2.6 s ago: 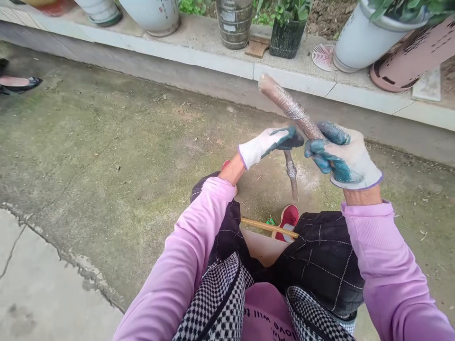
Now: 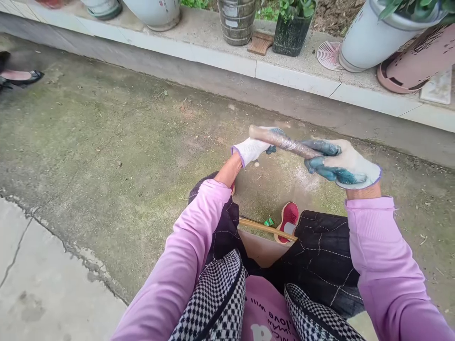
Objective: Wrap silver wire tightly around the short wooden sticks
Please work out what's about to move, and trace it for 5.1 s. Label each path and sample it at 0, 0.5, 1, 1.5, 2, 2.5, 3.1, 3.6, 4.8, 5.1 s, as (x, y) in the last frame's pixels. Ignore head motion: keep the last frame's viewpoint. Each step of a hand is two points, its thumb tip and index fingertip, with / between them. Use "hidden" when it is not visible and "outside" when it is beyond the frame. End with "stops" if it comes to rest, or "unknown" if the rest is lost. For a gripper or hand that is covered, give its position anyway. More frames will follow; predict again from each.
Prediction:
thick wooden stick wrapped with silver wire: (286, 144) (300, 143) (291, 137) (333, 81) outside (440, 75) (452, 78) (454, 112) (452, 127) (409, 61)
thin wooden stick wrapped with silver wire: (263, 166) (262, 169) (266, 163) (290, 150) (287, 123) (258, 113) (256, 123) (244, 121) (250, 110) (273, 117)
right hand: (303, 164)/(291, 147) (309, 157)/(303, 146) (306, 160)/(301, 147) (330, 134)/(335, 113) (424, 99)/(438, 96) (409, 109)/(415, 104) (408, 109)/(426, 106) (434, 123)/(445, 111) (446, 111)/(451, 129) (349, 110)/(359, 116)

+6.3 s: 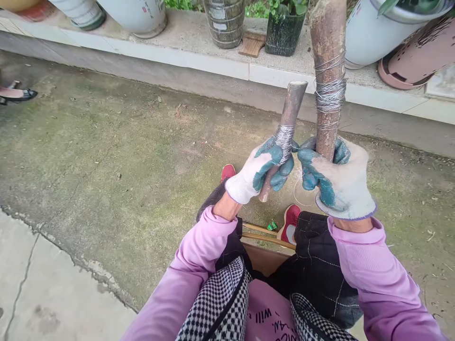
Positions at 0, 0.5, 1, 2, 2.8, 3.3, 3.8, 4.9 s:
thick wooden stick wrapped with silver wire: (330, 95) (334, 102) (330, 105) (386, 82) (351, 94) (347, 101) (356, 97) (377, 90)
thin wooden stick wrapped with silver wire: (283, 141) (289, 136) (290, 137) (295, 138) (287, 146) (284, 144) (285, 144) (284, 151)
left hand: (280, 134)/(284, 143) (295, 159)/(291, 130) (300, 153)/(294, 141) (293, 145)/(295, 138) (295, 132)/(294, 142) (289, 130)/(293, 136) (286, 137)/(281, 147) (272, 127)/(294, 149)
right hand: (288, 150)/(305, 156) (289, 156)/(304, 158) (290, 158)/(302, 156) (311, 144)/(319, 150) (298, 146)/(305, 150) (296, 149)/(305, 154) unknown

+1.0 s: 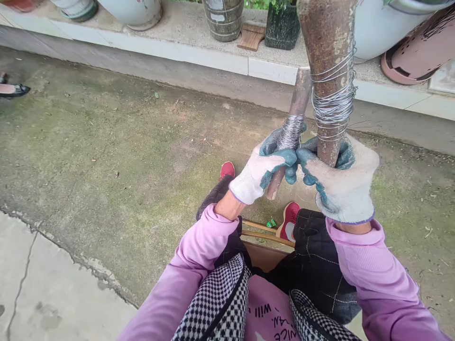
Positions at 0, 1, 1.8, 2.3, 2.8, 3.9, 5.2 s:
thick wooden stick wrapped with silver wire: (333, 99) (395, 74) (356, 88) (351, 95) (361, 91) (383, 84) (411, 100)
thin wooden stick wrapped with silver wire: (290, 134) (296, 134) (285, 143) (279, 141) (280, 141) (282, 147) hidden
left hand: (300, 151)/(295, 138) (293, 142)/(296, 135) (296, 128)/(294, 139) (289, 126)/(293, 133) (287, 134)/(281, 144) (271, 123)/(295, 146) unknown
right hand: (290, 156)/(303, 154) (313, 141)/(321, 147) (299, 143)/(306, 147) (296, 147)/(306, 151) unknown

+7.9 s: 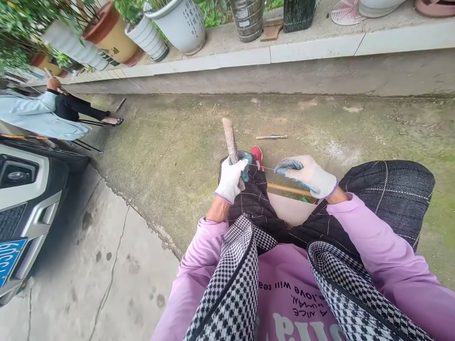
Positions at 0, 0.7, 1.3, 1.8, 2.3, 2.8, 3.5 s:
thick wooden stick wrapped with silver wire: (233, 152) (249, 155) (299, 189) (256, 155) (252, 150) (269, 152) (282, 151)
left hand: (256, 157)/(247, 158) (258, 154)/(254, 158) (294, 204)/(288, 204) (258, 163)/(265, 150) (253, 153)/(260, 148) (279, 159)/(276, 151) (277, 171)/(282, 167)
right hand: (276, 172)/(276, 172) (286, 158)/(286, 160) (290, 166)/(290, 165) unknown

